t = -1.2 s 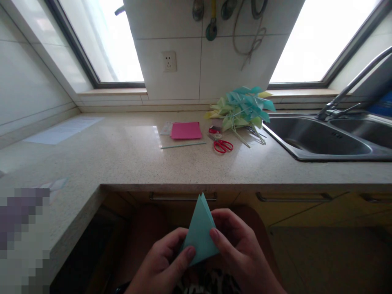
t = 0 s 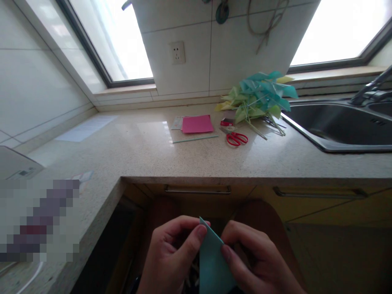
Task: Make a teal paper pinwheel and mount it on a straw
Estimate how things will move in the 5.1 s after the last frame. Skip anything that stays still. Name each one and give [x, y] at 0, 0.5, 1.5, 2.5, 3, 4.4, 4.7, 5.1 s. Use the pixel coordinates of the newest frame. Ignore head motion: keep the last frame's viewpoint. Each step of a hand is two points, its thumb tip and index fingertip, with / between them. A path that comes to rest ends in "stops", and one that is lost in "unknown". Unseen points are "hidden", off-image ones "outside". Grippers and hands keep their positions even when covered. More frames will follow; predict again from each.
teal folded paper: [212, 263] [211, 264] [211, 264] [217, 261] [211, 247] [211, 246] [211, 246] [212, 243]
left hand: [207, 229]/[208, 229] [207, 226]/[208, 229] [204, 223]/[205, 229] [213, 231]/[212, 242] [194, 221]/[191, 225] [198, 232]/[194, 240] [198, 232]/[192, 240] [199, 227]/[190, 225]
right hand: [220, 246]/[228, 268] [218, 243]/[229, 266] [219, 246]/[228, 265] [224, 243]/[230, 261] [227, 248]/[219, 228] [227, 241]/[234, 239] [229, 236]/[238, 231] [230, 231]/[241, 233]

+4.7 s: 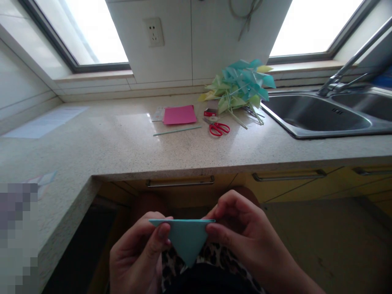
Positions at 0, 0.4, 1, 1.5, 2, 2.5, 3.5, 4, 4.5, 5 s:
teal folded paper: [187, 238] [188, 234] [186, 228] [184, 222] [181, 218] [184, 213] [182, 209] [180, 203] [178, 199] [177, 197]
left hand: [172, 226]/[167, 234] [173, 221]/[166, 220] [167, 211]/[161, 219] [167, 208]/[159, 212] [163, 204]/[159, 208] [165, 203]/[159, 206] [159, 200]/[156, 202] [159, 196]/[157, 198] [157, 193]/[155, 197] [156, 191]/[155, 195]
right hand: [206, 225]/[216, 219] [207, 220]/[218, 220] [198, 230]/[193, 228] [199, 213]/[202, 230] [193, 223]/[191, 232] [197, 212]/[202, 231] [194, 220]/[194, 234] [196, 217]/[196, 233] stops

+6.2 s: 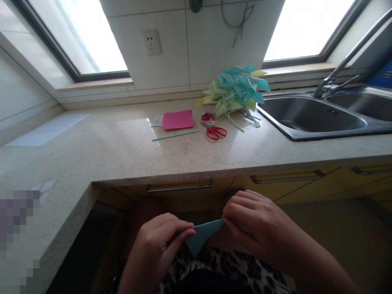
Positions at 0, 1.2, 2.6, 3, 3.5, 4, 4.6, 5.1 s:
teal folded paper: [202, 234] [201, 250] [201, 224] [199, 212] [195, 218] [190, 219] [191, 212] [190, 199]
left hand: [192, 232]/[195, 232] [192, 241]/[196, 243] [205, 245]/[205, 265] [205, 232]/[207, 240] [197, 240]/[194, 253] [191, 240]/[190, 250] [188, 230]/[183, 248] [193, 208]/[190, 235]
right hand: [226, 220]/[229, 226] [221, 224]/[230, 229] [213, 219]/[216, 216] [205, 234]/[200, 241] [216, 227]/[231, 249] [219, 215]/[233, 239] [218, 210]/[231, 234] [202, 226]/[193, 223]

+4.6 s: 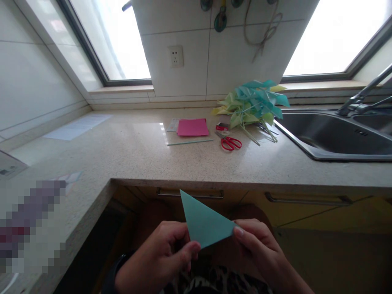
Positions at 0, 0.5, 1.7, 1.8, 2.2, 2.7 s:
teal folded paper: [203, 222] [203, 209] [218, 226] [222, 223] [211, 220] [201, 224]
left hand: [201, 241]/[193, 260] [206, 219]/[201, 247] [180, 208]/[178, 235] [173, 203]/[169, 228] [199, 225]/[206, 212] [200, 222]/[201, 214]
right hand: [231, 224]/[244, 253] [217, 239]/[208, 235] [240, 244]/[230, 247] [251, 238]/[239, 242] [225, 219]/[226, 215] [219, 214]/[221, 229]

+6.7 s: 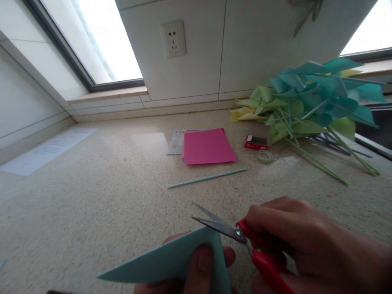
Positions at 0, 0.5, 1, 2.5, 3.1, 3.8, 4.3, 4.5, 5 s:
teal folded paper: hidden hidden hidden [207, 179] [202, 179] [205, 187] [210, 194] [213, 200] [217, 207]
red-handled scissors: [244, 238] [253, 202] [259, 174] [272, 160] [288, 186] [286, 187] [292, 200] [295, 206] [296, 211]
right hand: [246, 275]/[264, 264] [235, 221]/[258, 223] [244, 187]/[250, 193] [268, 176]/[269, 183] [321, 199]/[305, 219] [312, 193]/[302, 223] [331, 216]/[316, 228] [339, 224]/[319, 230] [356, 240]/[319, 232]

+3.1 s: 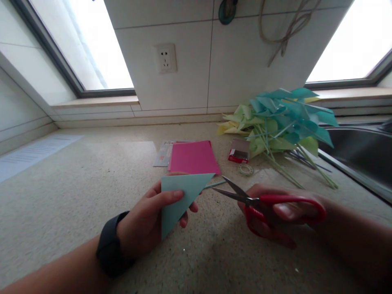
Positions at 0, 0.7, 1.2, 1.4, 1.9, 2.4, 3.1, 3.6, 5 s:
teal folded paper: [182, 194] [185, 202] [188, 210] [191, 216] [194, 223] [193, 221] [192, 218] [190, 215] [189, 214]
red-handled scissors: [256, 203] [256, 202] [260, 215] [262, 221] [262, 225] [260, 223] [257, 221] [255, 220] [253, 219]
left hand: [186, 192]/[190, 186] [187, 205]/[189, 191] [197, 214]/[208, 223] [197, 220]/[209, 225] [196, 226]/[213, 230] [197, 225]/[212, 231] [194, 220]/[208, 228] stops
right hand: [278, 216]/[270, 233] [275, 209]/[269, 237] [286, 231]/[280, 242] [291, 239]/[282, 243] [301, 253]/[282, 245] [294, 247]/[280, 244] [283, 243]/[277, 239] [276, 236]/[277, 237] [278, 235]/[279, 236]

